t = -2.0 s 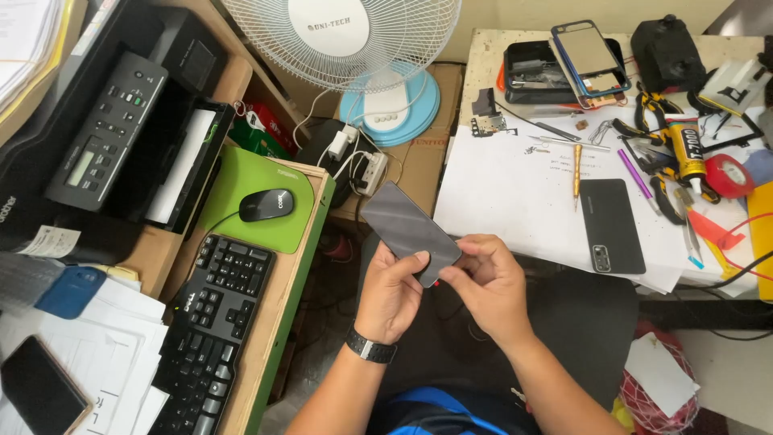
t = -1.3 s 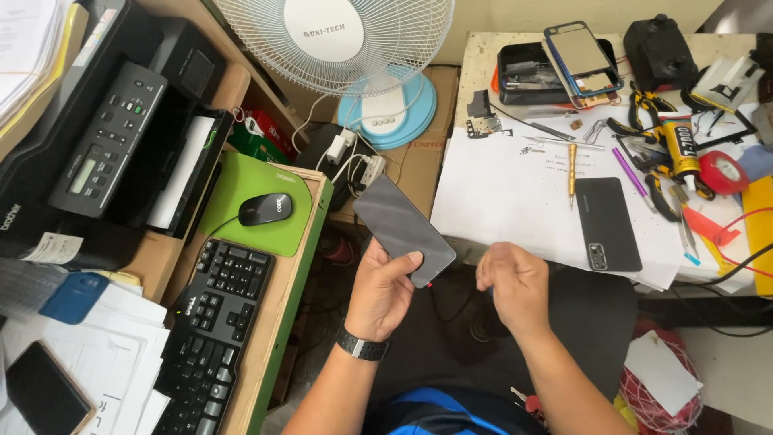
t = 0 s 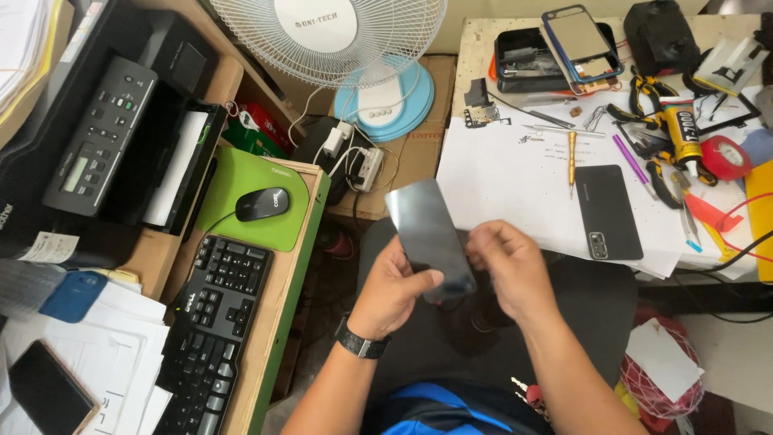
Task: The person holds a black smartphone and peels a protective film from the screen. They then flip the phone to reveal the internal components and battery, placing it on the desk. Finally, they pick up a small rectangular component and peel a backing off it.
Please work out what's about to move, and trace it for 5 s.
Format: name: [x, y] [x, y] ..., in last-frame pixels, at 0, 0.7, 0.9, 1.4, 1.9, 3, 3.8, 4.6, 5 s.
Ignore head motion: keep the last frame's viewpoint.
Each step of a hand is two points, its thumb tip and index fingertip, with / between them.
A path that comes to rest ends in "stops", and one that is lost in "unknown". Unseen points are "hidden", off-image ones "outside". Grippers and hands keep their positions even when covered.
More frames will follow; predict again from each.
black smartphone with a red film tab: [431, 240] [417, 223] [413, 223] [411, 219] [414, 219] [411, 222] [414, 224] [417, 225] [414, 219]
left hand: [443, 278]/[433, 235] [442, 256]/[426, 218] [438, 255]/[421, 216] [433, 249]/[413, 208] [440, 252]/[420, 212] [437, 249]/[417, 214] [443, 251]/[418, 216] [451, 254]/[428, 222] [440, 248]/[414, 206]
right hand: [478, 229]/[471, 237] [454, 259]/[467, 241] [458, 250]/[464, 240] [495, 227]/[479, 260] [466, 250]/[466, 233] [457, 245]/[458, 229] [471, 238]/[464, 229] [472, 228]/[465, 231] [475, 240]/[484, 223]

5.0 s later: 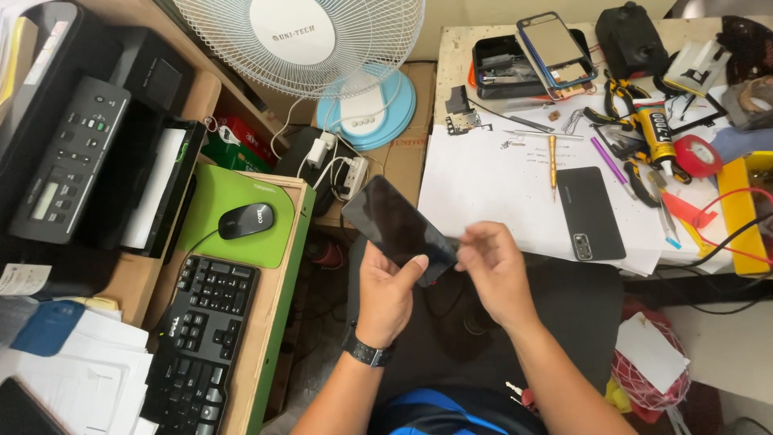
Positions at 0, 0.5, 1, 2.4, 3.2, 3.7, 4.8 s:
black smartphone with a red film tab: [400, 230] [446, 263] [448, 254] [412, 264] [411, 264] [433, 277] [419, 277]
left hand: [427, 257]/[400, 217] [438, 293]/[444, 253] [397, 266]/[385, 224] [415, 241]/[401, 227] [416, 240]/[403, 227] [443, 257]/[430, 240] [424, 250]/[413, 233]
right hand: [462, 247]/[470, 231] [466, 238]/[485, 187] [484, 243]/[493, 226] [439, 266]/[437, 271] [440, 268]/[438, 269] [472, 233]/[466, 282] [468, 250]/[467, 272]

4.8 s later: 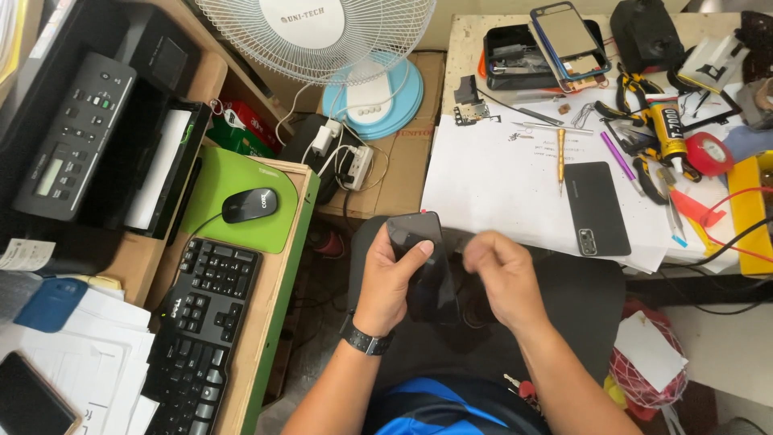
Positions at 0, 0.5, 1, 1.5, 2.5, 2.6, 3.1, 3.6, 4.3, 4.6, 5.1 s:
black smartphone with a red film tab: [423, 267] [435, 263] [438, 263] [438, 282] [439, 284] [444, 284] [446, 282] [438, 291] [428, 283] [435, 284] [436, 282]
left hand: [429, 239]/[418, 222] [445, 248]/[435, 232] [445, 242]/[435, 229] [445, 252]/[437, 237] [442, 255]/[439, 243] [448, 255]/[444, 245] [453, 254]/[444, 249] [453, 262]/[446, 257] [450, 256]/[441, 255] [457, 262]/[449, 260] [453, 253]/[443, 250]
right hand: [472, 242]/[471, 263] [459, 250]/[459, 245] [459, 245]/[456, 245] [506, 222]/[476, 237] [451, 262]/[449, 236] [455, 250]/[453, 237] [456, 235]/[453, 239] [500, 220]/[493, 265] [479, 233]/[473, 250] [465, 239]/[460, 248] [458, 251]/[455, 256]

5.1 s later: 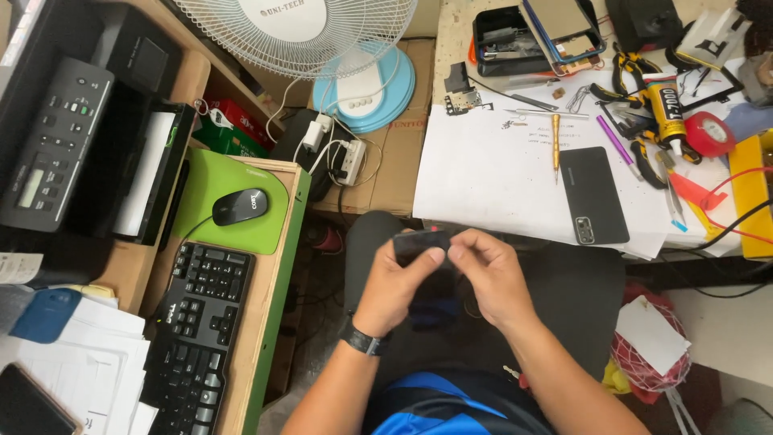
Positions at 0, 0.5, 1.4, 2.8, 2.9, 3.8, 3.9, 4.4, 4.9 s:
black smartphone with a red film tab: [430, 278] [437, 287] [437, 288] [428, 275] [435, 281] [421, 277] [412, 271] [409, 255] [411, 262]
left hand: [446, 248]/[436, 245] [456, 254]/[446, 247] [459, 257]/[446, 259] [435, 247]/[429, 246] [451, 256]/[443, 252] [431, 244]/[423, 234] [424, 238]/[415, 233] [417, 230]/[405, 232] [429, 235]/[414, 235]
right hand: [452, 245]/[449, 250] [454, 237]/[457, 256] [451, 246]/[455, 236] [443, 253]/[448, 244] [457, 233]/[457, 226] [441, 251]/[446, 233] [437, 268]/[440, 252] [441, 266]/[439, 258] [441, 268]/[441, 262]

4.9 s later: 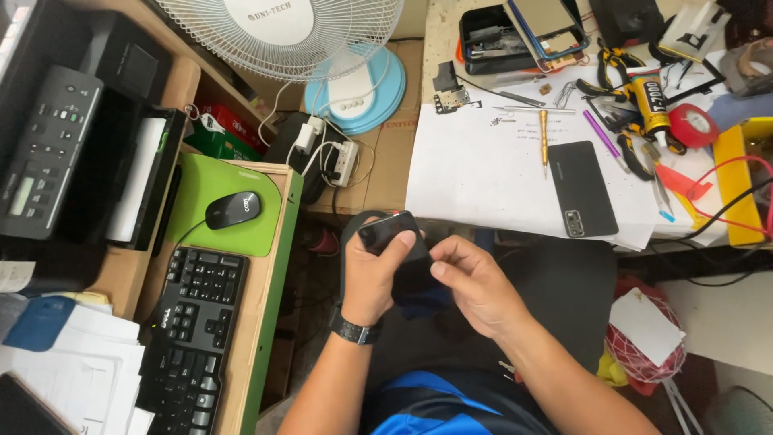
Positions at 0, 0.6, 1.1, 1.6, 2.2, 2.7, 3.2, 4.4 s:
black smartphone with a red film tab: [402, 259] [406, 245] [421, 250] [421, 253] [428, 255] [400, 241] [406, 248] [386, 234]
left hand: [419, 231]/[404, 232] [422, 233]/[413, 223] [439, 238]/[425, 223] [434, 249]/[423, 231] [435, 248]/[428, 229] [397, 225]/[398, 219] [409, 237]/[404, 225] [382, 216]/[383, 213]
right hand: [432, 265]/[432, 258] [438, 256]/[435, 245] [441, 240]/[446, 254] [448, 243]/[447, 258] [454, 240]/[459, 254] [442, 265]/[431, 238] [460, 243]/[459, 260] [443, 277]/[434, 243]

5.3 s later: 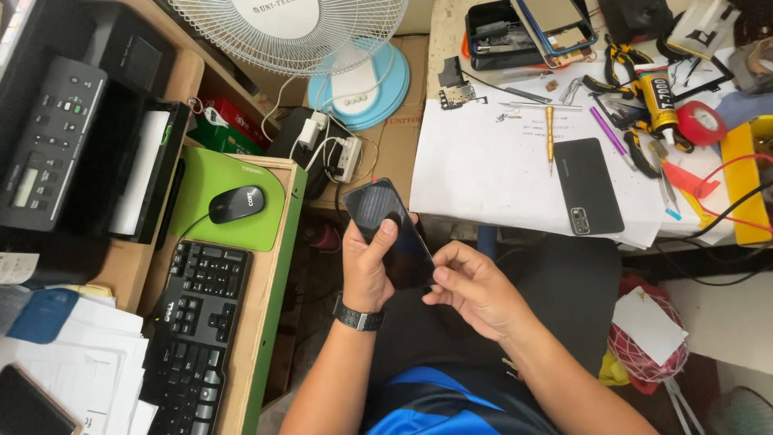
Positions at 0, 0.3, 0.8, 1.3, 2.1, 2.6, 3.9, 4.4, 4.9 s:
black smartphone with a red film tab: [390, 234] [402, 236] [392, 232] [380, 223] [405, 217] [412, 221] [411, 225] [416, 228] [407, 220]
left hand: [393, 217]/[390, 211] [410, 222]/[405, 215] [393, 214]/[391, 207] [372, 200]/[375, 196] [423, 214]/[398, 190] [430, 214]/[399, 199] [435, 232]/[410, 203] [434, 236]/[412, 206] [423, 223]/[403, 194]
right hand: [434, 268]/[433, 268] [443, 251]/[441, 265] [438, 270]/[432, 264] [466, 252]/[454, 264] [455, 253]/[465, 213] [464, 239]/[470, 219] [485, 236]/[486, 223] [475, 230]/[467, 251] [464, 251]/[464, 231]

